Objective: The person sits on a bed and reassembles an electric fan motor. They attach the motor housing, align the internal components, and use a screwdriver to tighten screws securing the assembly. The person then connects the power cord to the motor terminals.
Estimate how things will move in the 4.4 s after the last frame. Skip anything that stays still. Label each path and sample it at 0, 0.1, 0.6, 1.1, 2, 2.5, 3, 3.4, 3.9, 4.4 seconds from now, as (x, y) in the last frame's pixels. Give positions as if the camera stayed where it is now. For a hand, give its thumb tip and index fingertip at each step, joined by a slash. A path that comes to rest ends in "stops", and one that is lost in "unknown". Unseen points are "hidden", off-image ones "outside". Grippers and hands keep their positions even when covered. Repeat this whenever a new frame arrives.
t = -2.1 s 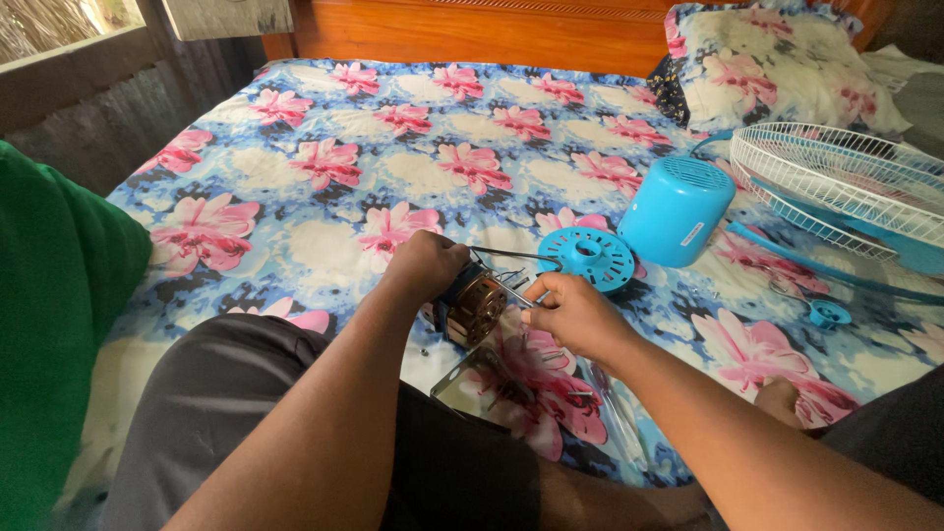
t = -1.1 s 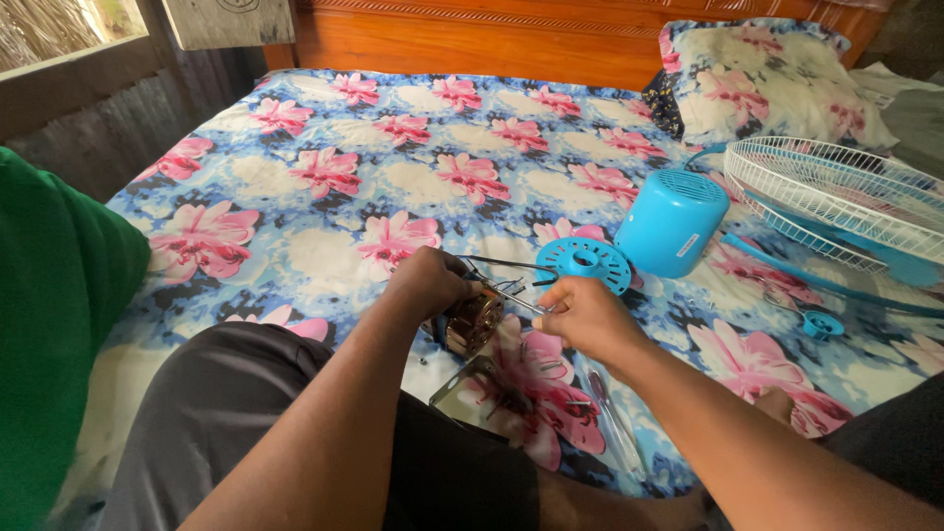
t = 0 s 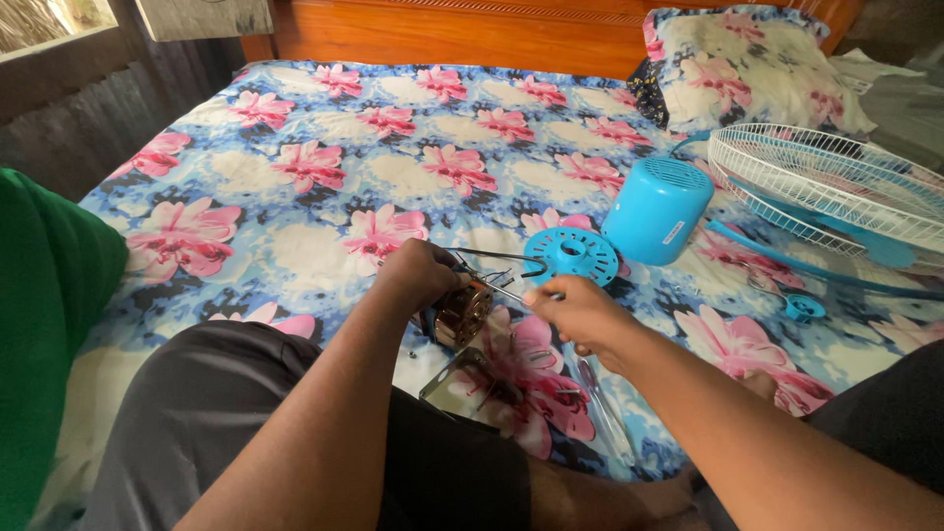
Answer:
copper-colored fan motor: (456, 311) (458, 312) (458, 309) (456, 312) (457, 311) (458, 311) (457, 314) (460, 292) (464, 282) (486, 290)
thin metal screwdriver: (516, 298) (516, 300) (517, 298) (522, 301) (526, 300) (515, 294) (523, 317) (592, 270) (523, 333) (528, 259)
left hand: (465, 284)/(452, 269) (466, 284)/(452, 271) (466, 282)/(454, 268) (467, 287)/(452, 267) (468, 283)/(452, 264) (466, 283)/(455, 266) (469, 287)/(459, 275) (468, 320)/(440, 246) (472, 296)/(437, 252) (497, 324)/(482, 268)
right hand: (531, 300)/(538, 309) (525, 311)/(535, 315) (526, 307)/(536, 311) (527, 312)/(536, 309) (538, 294)/(538, 318) (513, 292)/(526, 298) (525, 303)/(522, 329) (567, 301)/(581, 310) (542, 364)/(546, 355) (510, 290)/(514, 291)

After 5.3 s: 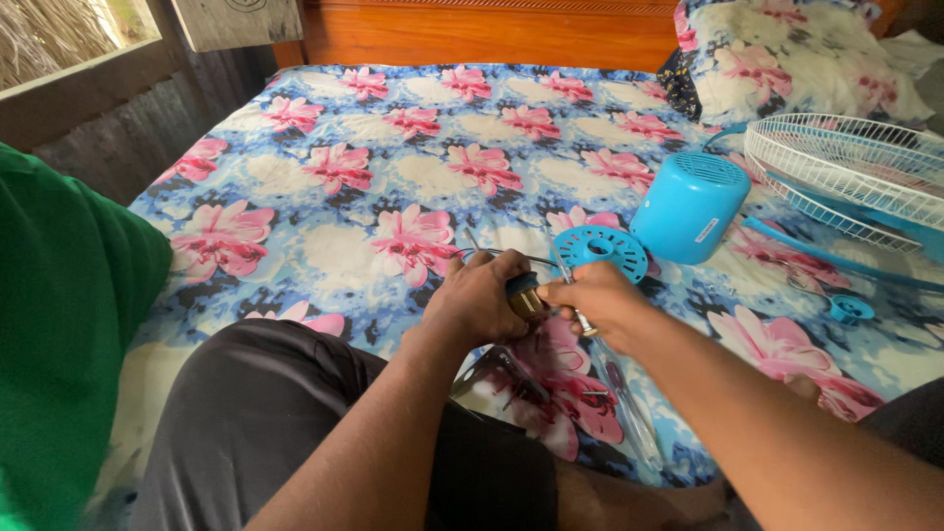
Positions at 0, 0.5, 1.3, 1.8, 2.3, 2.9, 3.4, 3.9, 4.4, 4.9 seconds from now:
copper-colored fan motor: (516, 296) (502, 305) (485, 303) (504, 308) (510, 307) (512, 304) (507, 305) (493, 299) stops
thin metal screwdriver: (575, 299) (537, 302) (530, 313) (571, 248) (544, 270) (552, 273) (567, 272) (545, 285) (541, 290) (539, 290)
left hand: (524, 334)/(521, 271) (510, 282)/(481, 265) (498, 286)/(462, 245) (522, 312)/(492, 253) (526, 319)/(511, 270) (531, 314)/(517, 275) (517, 294)/(502, 264) (493, 265)/(473, 265) (492, 263)/(475, 265) (500, 266)/(480, 261)
right hand: (543, 292)/(550, 293) (534, 339)/(538, 339) (537, 349)/(538, 347) (550, 263)/(550, 260) (531, 287)/(529, 292) (540, 284)/(534, 290) (551, 274)/(538, 267) (574, 302)/(559, 286) (564, 310)/(552, 291) (551, 288)/(551, 308)

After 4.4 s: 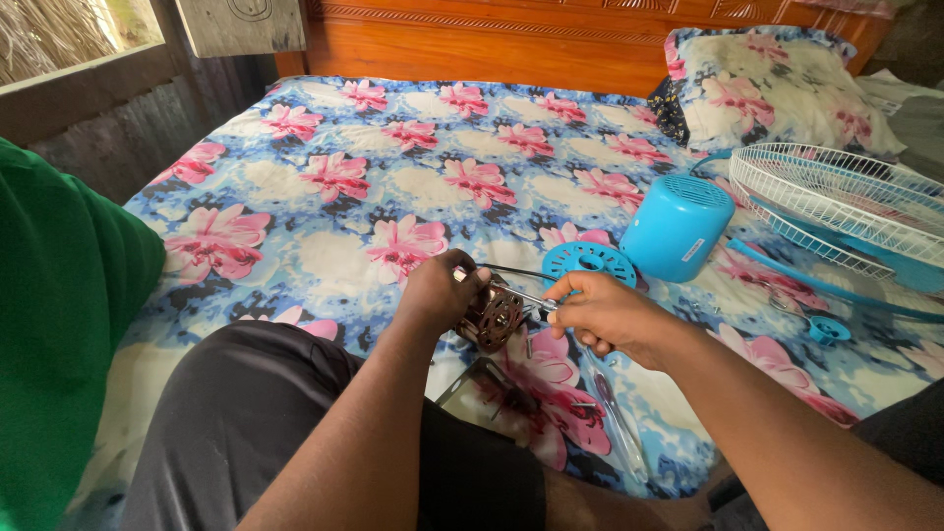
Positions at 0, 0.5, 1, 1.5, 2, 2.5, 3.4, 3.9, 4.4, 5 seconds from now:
thin metal screwdriver: (535, 301) (533, 301) (529, 298) (536, 299) (528, 297) (541, 307) (546, 312) (537, 304) (549, 316) (549, 310)
right hand: (557, 322)/(546, 303) (545, 299)/(545, 319) (543, 303)/(547, 303) (549, 294)/(546, 307) (544, 304)/(546, 300) (552, 294)/(550, 310) (557, 302)/(555, 330) (550, 310)/(556, 324) (548, 304)/(553, 327) (553, 299)/(554, 325)

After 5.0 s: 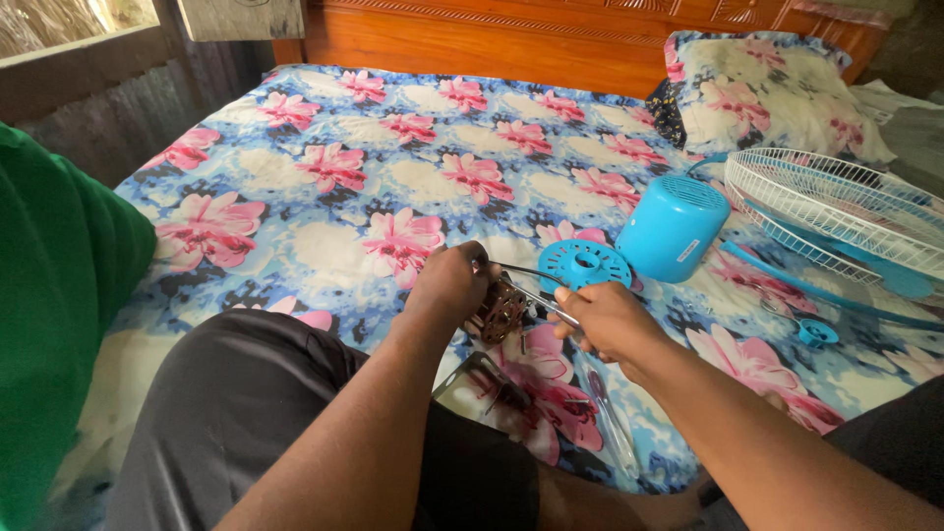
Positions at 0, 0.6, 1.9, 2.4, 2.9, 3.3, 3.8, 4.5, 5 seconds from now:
copper-colored fan motor: (494, 307) (495, 306) (498, 306) (497, 308) (503, 286) (503, 295) (514, 302) (495, 298) (503, 301)
thin metal screwdriver: (549, 305) (550, 308) (529, 298) (529, 306) (542, 306) (554, 320) (576, 286) (595, 276) (539, 266)
left hand: (498, 268)/(482, 266) (497, 270)/(479, 264) (501, 270)/(486, 263) (505, 275)/(492, 259) (509, 315)/(470, 251) (511, 297)/(472, 259) (530, 318)/(510, 263) (507, 294)/(468, 263) (515, 308)/(486, 263)
right hand: (554, 295)/(553, 320) (552, 293)/(551, 321) (535, 308)/(539, 307) (549, 312)/(547, 331) (528, 343)/(534, 340) (546, 325)/(551, 333) (549, 272)/(545, 278) (565, 268)/(568, 272) (527, 285)/(523, 280)

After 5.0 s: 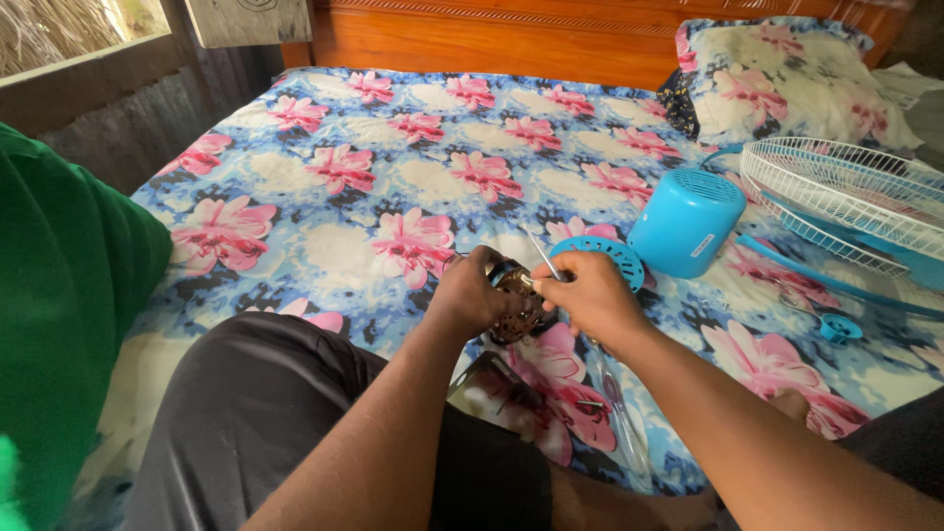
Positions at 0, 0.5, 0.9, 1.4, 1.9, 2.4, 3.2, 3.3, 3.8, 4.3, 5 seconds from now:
thin metal screwdriver: (549, 265) (548, 271) (623, 274) (524, 335) (592, 286) (525, 361) (488, 351) (479, 360) (543, 320) (550, 250) (574, 259)
clear plastic case lid: (496, 394) (496, 394) (496, 394) (496, 394) (496, 394) (496, 394) (576, 356) (592, 362) (603, 374) stops
left hand: (526, 309)/(496, 263) (528, 311)/(507, 263) (517, 284)/(483, 261) (500, 264)/(457, 254) (494, 263)/(451, 256) (495, 263)/(450, 256) (502, 268)/(453, 261) (502, 268)/(452, 260) (507, 282)/(468, 255) (545, 308)/(515, 258) (542, 302)/(524, 278)
right hand: (537, 285)/(533, 280) (525, 283)/(529, 281) (599, 301)/(599, 297) (532, 370)/(517, 360) (583, 320)/(578, 314) (535, 396)/(520, 381) (511, 368)/(509, 360) (492, 374)/(502, 361) (541, 357)/(539, 353) (539, 277)/(536, 276) (556, 273)/(541, 267)

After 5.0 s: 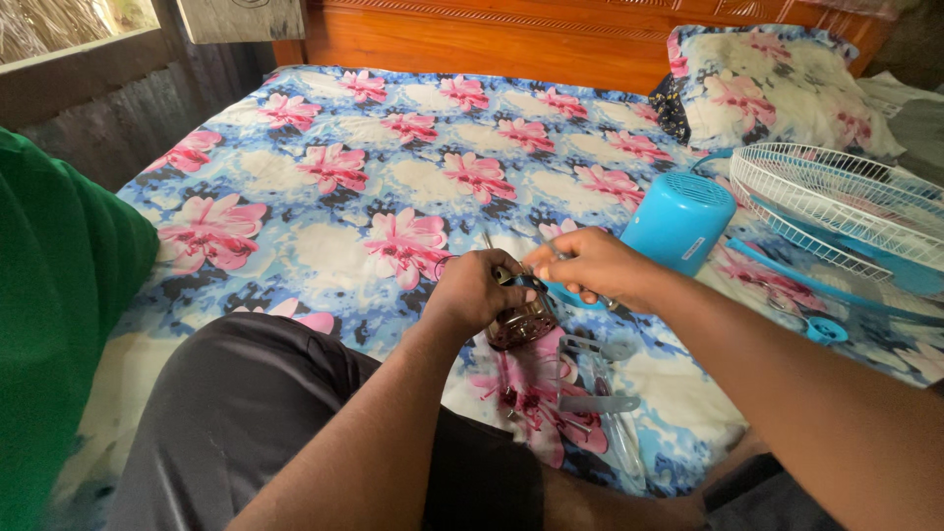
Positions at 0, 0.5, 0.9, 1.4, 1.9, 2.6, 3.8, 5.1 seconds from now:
copper-colored fan motor: (516, 308) (498, 295) (501, 297) (505, 300) (507, 300) (510, 301) stops
thin metal screwdriver: (563, 260) (533, 290) (541, 294) (542, 294) (541, 294) (554, 300) (557, 303) (554, 295)
left hand: (531, 302)/(514, 278) (493, 264)/(482, 266) (494, 268)/(484, 264) (499, 269)/(490, 265) stops
right hand: (546, 274)/(531, 268) (544, 308)/(526, 301) (544, 310)/(545, 286) (559, 306)/(568, 309) (561, 303)/(570, 310) (558, 312)/(571, 305) (566, 327)/(565, 314) (569, 290)/(577, 309)

